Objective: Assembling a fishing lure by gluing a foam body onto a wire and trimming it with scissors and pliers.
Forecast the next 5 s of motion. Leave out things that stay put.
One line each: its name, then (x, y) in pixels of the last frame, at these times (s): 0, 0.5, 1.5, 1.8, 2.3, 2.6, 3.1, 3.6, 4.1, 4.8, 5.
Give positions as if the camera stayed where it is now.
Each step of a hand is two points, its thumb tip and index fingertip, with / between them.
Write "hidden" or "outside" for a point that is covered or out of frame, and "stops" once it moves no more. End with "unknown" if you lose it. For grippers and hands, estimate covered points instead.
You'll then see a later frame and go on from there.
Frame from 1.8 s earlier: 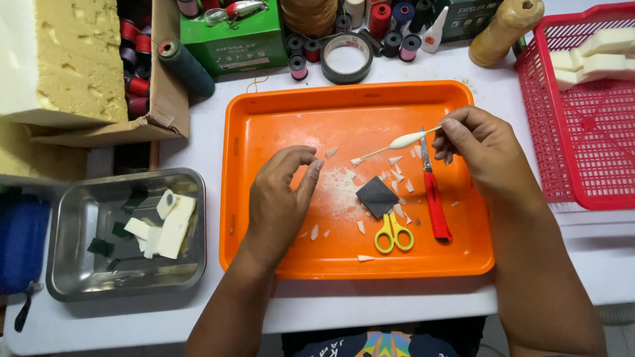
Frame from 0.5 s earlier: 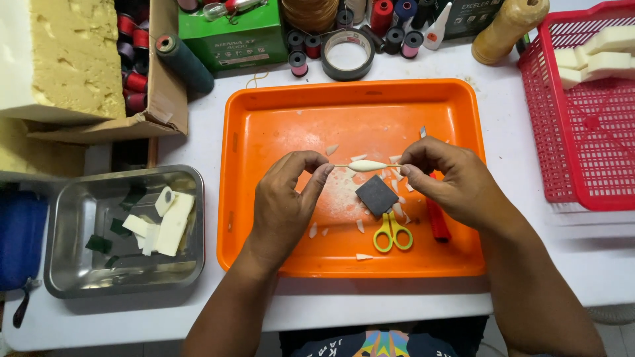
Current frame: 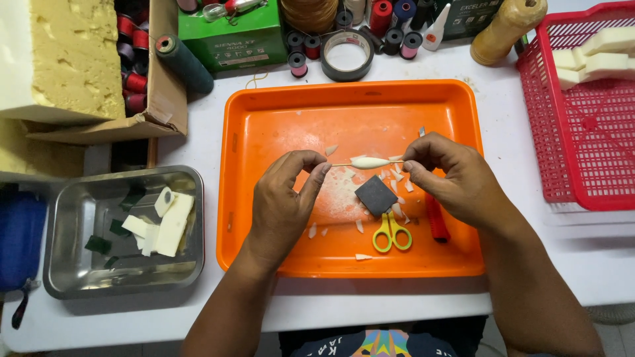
white foam lure body on a thin stick: (368, 163) (369, 161) (367, 159) (368, 160) (375, 160) (376, 159) (345, 124) (338, 120) (358, 130) (416, 103) (420, 112)
left hand: (327, 164)/(324, 165) (328, 163)/(327, 166) (326, 163)/(324, 162) (328, 164)/(323, 164) (337, 174)/(336, 173) (338, 177)/(336, 177) (319, 161)/(320, 168) (313, 157)/(316, 171) (332, 176)/(333, 179) stops
right hand: (407, 165)/(402, 162) (409, 162)/(404, 157) (410, 158)/(404, 155) (412, 159)/(407, 157) (420, 150)/(415, 148) (421, 147)/(421, 143) (430, 134)/(426, 151) (410, 157)/(400, 149) (350, 228)/(338, 173) (464, 118)/(465, 110) (465, 118)/(462, 114)

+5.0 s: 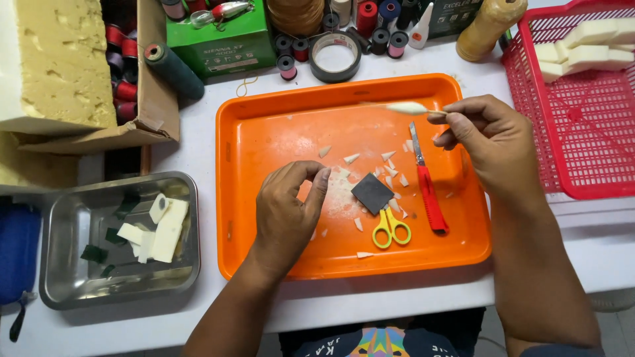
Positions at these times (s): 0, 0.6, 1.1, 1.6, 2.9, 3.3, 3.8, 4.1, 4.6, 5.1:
white foam lure body on a thin stick: (407, 108) (413, 108) (413, 109) (412, 108) (429, 92) (426, 94) (405, 104) (393, 106) (375, 119) (374, 104)
left hand: (325, 172)/(322, 179) (323, 171)/(319, 177) (300, 163)/(296, 167) (113, 45)/(111, 45) (45, 3)/(85, 39) (276, 109)/(285, 105) (293, 146)/(296, 139) (310, 160)/(305, 163) (307, 162)/(310, 161) (337, 174)/(337, 168)
right hand: (451, 112)/(448, 108) (457, 111)/(451, 111) (456, 110)/(451, 114) (455, 110)/(449, 116) (471, 98)/(467, 105) (468, 99)/(462, 104) (448, 98)/(441, 106) (427, 97)/(425, 105) (414, 101)/(409, 102) (374, 158)/(364, 154)

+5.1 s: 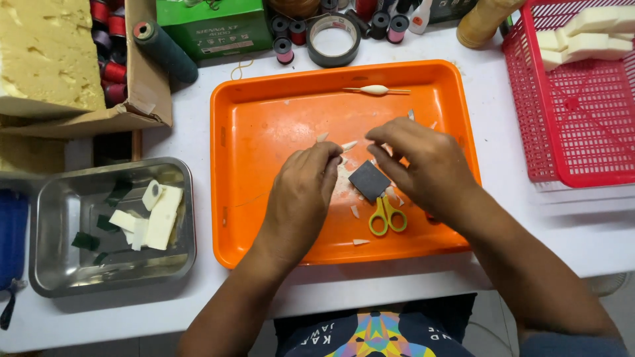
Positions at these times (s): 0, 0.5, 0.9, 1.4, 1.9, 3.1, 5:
thin metal wire: (342, 152) (368, 157) (368, 149) (327, 133) (340, 153) hidden (345, 143)
left hand: (338, 160)/(339, 155) (361, 163)/(364, 158) (357, 162)/(358, 159) (310, 151)/(316, 142) (330, 161)/(332, 156) (335, 153)/(333, 152) (332, 157)/(335, 151)
right hand: (376, 145)/(366, 141) (379, 154)/(386, 159) (391, 143)/(391, 148) (434, 143)/(437, 134) (408, 176)/(412, 167) outside outside

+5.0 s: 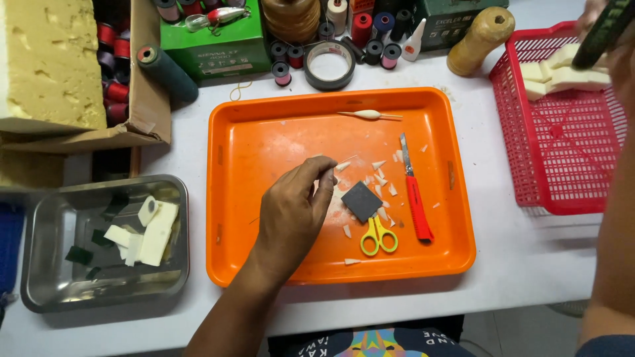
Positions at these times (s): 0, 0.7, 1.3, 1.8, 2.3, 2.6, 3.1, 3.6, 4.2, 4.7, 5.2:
thin metal wire: (342, 163) (329, 168) (323, 155) (328, 157) (333, 159) (333, 159) (332, 158) (333, 159) (330, 161) stops
black and green needle-nose pliers: (605, 30) (427, 142) (380, 197) (371, 219) stops
left hand: (329, 176)/(332, 170) (318, 179)/(323, 171) (309, 177)/(317, 160) (313, 179)/(324, 158) (318, 180)/(331, 161) (321, 182)/(332, 162) (320, 182)/(329, 163) (320, 182)/(328, 164) (320, 181)/(328, 167) (320, 181)/(327, 164) (318, 180)/(327, 171)
right hand: outside/(600, 5) (431, 163)/(395, 123) (384, 205)/(363, 199) (378, 225)/(345, 211) (381, 224)/(350, 216) (379, 226)/(348, 216) (379, 225)/(345, 215) (380, 223)/(346, 218) (379, 222)/(348, 217) (377, 222)/(346, 217) (372, 226)/(346, 214)

